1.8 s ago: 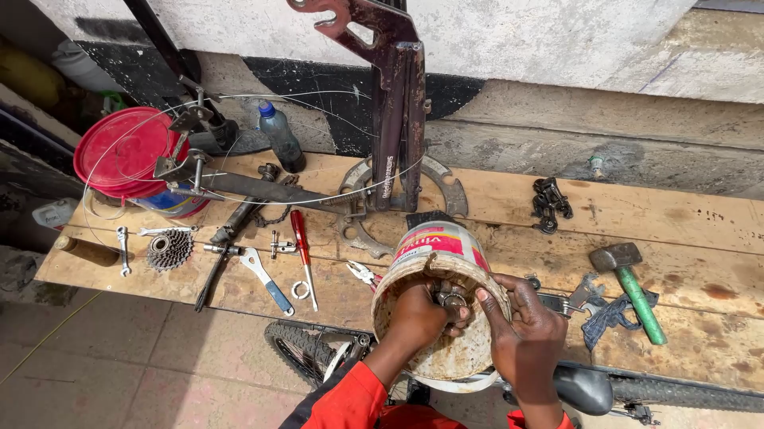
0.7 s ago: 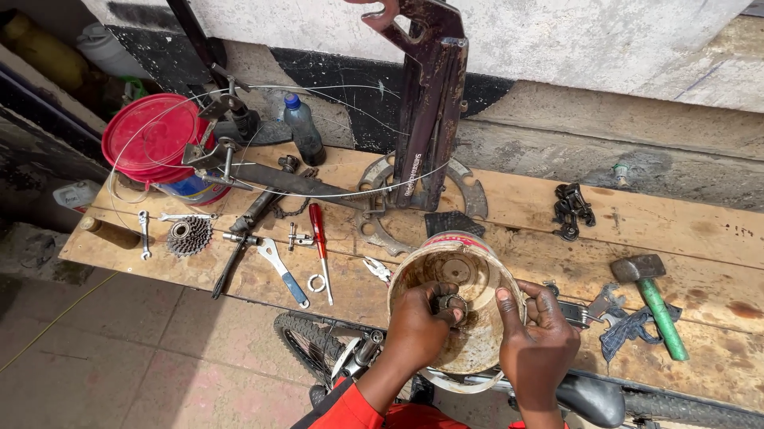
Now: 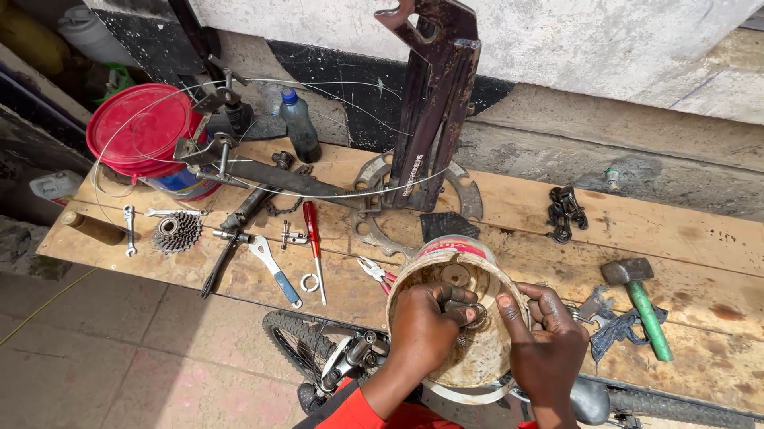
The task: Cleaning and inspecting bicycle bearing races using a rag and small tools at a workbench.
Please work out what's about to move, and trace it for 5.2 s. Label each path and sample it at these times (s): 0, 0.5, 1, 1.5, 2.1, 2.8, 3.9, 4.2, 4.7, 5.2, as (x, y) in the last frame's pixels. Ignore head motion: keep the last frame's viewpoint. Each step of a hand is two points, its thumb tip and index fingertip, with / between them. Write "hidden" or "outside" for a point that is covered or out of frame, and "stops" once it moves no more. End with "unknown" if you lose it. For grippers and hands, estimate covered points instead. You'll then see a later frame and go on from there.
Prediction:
dirty white plastic bucket: (457, 315) (443, 319) (440, 316) (514, 284) (354, 283) (327, 278) stops
metal ball bearing ring: (473, 315) (450, 296) (444, 295) (475, 297) (368, 255) (334, 267) (325, 275) (322, 275) (325, 277) (320, 282)
greasy blue checkered rag: (448, 225) (448, 225) (448, 225) (448, 225) (448, 225) (448, 225) (438, 262) (438, 262) (433, 259) (453, 265)
left hand: (473, 311)/(474, 302) (456, 302)/(454, 297) (454, 305)/(444, 310) (481, 303)/(484, 277) (370, 262)/(365, 236) (336, 270)/(331, 250) (322, 268)/(319, 261) (324, 279)/(316, 257) (327, 286)/(321, 263) (316, 288)/(312, 268)
right hand: (502, 300)/(514, 293) (484, 305)/(494, 293) (478, 305)/(490, 293) (564, 272)/(575, 288) (399, 275)/(410, 274) (402, 286)/(396, 282) (458, 294)/(478, 306) (463, 296)/(481, 301) (453, 285)/(462, 285) (503, 274)/(505, 265)

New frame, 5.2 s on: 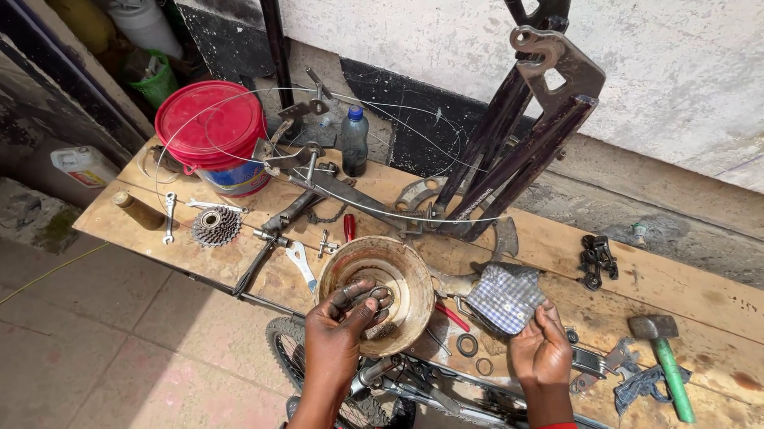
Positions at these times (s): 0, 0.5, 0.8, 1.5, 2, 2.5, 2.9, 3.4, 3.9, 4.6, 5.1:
metal ball bearing ring: (378, 298) (391, 308) (399, 308) (447, 309) hidden hidden hidden hidden (421, 283) (426, 298) (427, 297)
greasy blue checkered rag: (505, 298) (535, 311) (506, 315) (467, 324) (455, 346) (445, 351) (422, 344) (413, 324) (437, 304) (421, 299) (419, 299)
left hand: (376, 303)/(370, 283) (388, 305)/(386, 293) (394, 307)/(392, 290) (440, 317)/(440, 304) (422, 331)/(444, 311) (420, 340)/(432, 305) (399, 330)/(419, 290) (409, 306)/(420, 277) (401, 286)/(404, 276) (412, 300)/(414, 292) (417, 293)/(417, 285)
right hand: (540, 312)/(543, 304) (547, 322)/(538, 296) (535, 317)/(526, 295) (454, 325)/(452, 305) (463, 327)/(447, 341) (445, 341)/(434, 305) (424, 327)/(415, 313) (427, 310)/(414, 287) (448, 311)/(468, 284) (449, 282)/(444, 285) (435, 286)/(432, 301)

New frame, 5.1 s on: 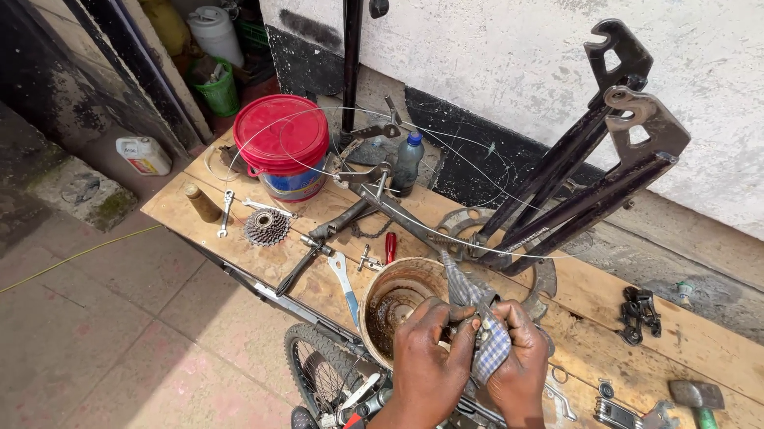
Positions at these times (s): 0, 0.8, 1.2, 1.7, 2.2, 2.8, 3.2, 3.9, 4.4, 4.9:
metal ball bearing ring: (477, 324) (447, 332) (459, 334) (473, 337) (476, 319) (585, 327) (556, 326) (518, 324) (509, 349) (497, 383)
greasy blue checkered rag: (482, 324) (449, 332) (483, 295) (469, 338) (478, 337) (582, 338) (497, 358) (502, 342) (484, 353) (487, 375)
left hand: (472, 319)/(471, 311) (394, 292)/(454, 276) (422, 318)/(481, 306) (406, 297)/(452, 299) (455, 326)/(466, 334) (429, 345)/(491, 329) (448, 330)/(499, 313) (421, 326)/(438, 340) (407, 338)/(402, 330) (462, 376)/(463, 391)
right hand: (483, 315)/(479, 329) (463, 345)/(451, 309) (484, 299)/(481, 309) (501, 338)/(493, 298) (470, 330)/(493, 349) (559, 315)/(550, 306) (535, 314)/(506, 327) (510, 347)/(506, 354) (539, 354)/(518, 340) (526, 375)/(501, 346)

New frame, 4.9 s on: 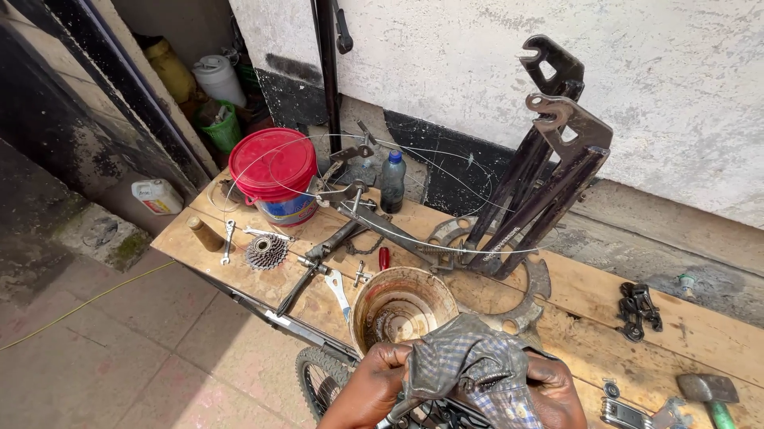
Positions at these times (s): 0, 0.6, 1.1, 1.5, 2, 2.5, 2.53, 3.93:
metal ball bearing ring: (487, 379) (475, 371) (464, 364) hidden hidden hidden hidden hidden
greasy blue checkered rag: (472, 369) (476, 360) (471, 355) (469, 372) (452, 364) (454, 360) (454, 360) (454, 344)
left hand: (441, 368)/(443, 382) (436, 348)/(443, 345) (449, 350)/(451, 351) (431, 376)/(454, 372) (439, 371)/(441, 357) (429, 356)/(431, 352) (432, 360)/(434, 350) (441, 364)/(443, 366)
right hand: (514, 369)/(491, 343) (479, 364)/(466, 360) (476, 365)/(478, 375) (469, 373)/(476, 395) (458, 361)/(433, 350) (468, 362)/(445, 333) (467, 359)/(444, 338) (475, 354)/(480, 389)

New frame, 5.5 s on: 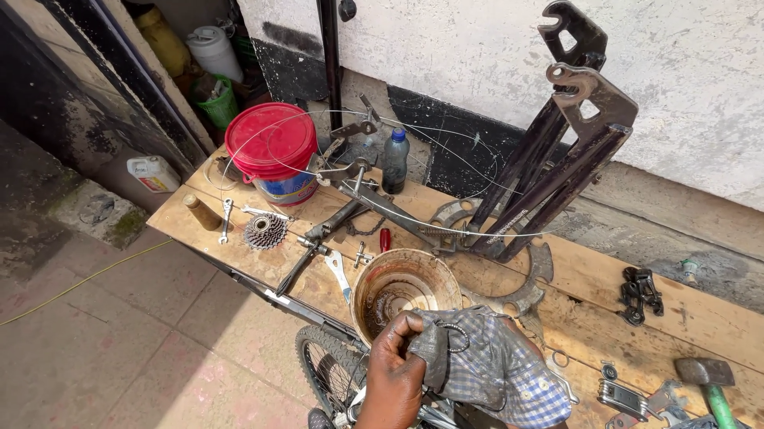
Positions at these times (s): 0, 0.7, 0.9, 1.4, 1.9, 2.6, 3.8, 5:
greasy blue checkered rag: (489, 362) (458, 359) (473, 355) (467, 356) (465, 370) (478, 379) (458, 360) (466, 369)
left hand: (425, 347)/(428, 332) (442, 346)/(437, 351) (450, 344)/(448, 337) (427, 360)/(445, 343) (442, 350)/(444, 329) (441, 356)/(443, 354) (442, 347)/(441, 343) (452, 357)/(440, 363)

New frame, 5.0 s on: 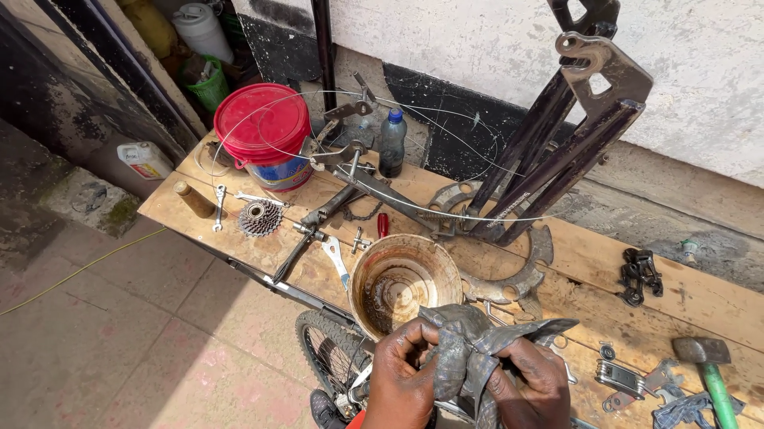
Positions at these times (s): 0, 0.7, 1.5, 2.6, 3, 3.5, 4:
metal ball bearing ring: hidden hidden (474, 336) (489, 347) (502, 337) (535, 336) (705, 394)
greasy blue checkered rag: (469, 355) (473, 357) (480, 371) (473, 369) (477, 376) (498, 386) (651, 327)
left hand: (455, 343)/(443, 349) (464, 350)/(449, 363) (439, 339)/(435, 344) (448, 332)/(449, 330) (460, 329)/(468, 320) (487, 347)/(490, 343) (605, 284)/(627, 275)
right hand: (483, 359)/(477, 361) (494, 345)/(496, 380) (498, 345)/(488, 328) (506, 344)/(498, 351) (527, 335)/(511, 349) (561, 339)/(541, 346) (738, 409)/(709, 406)

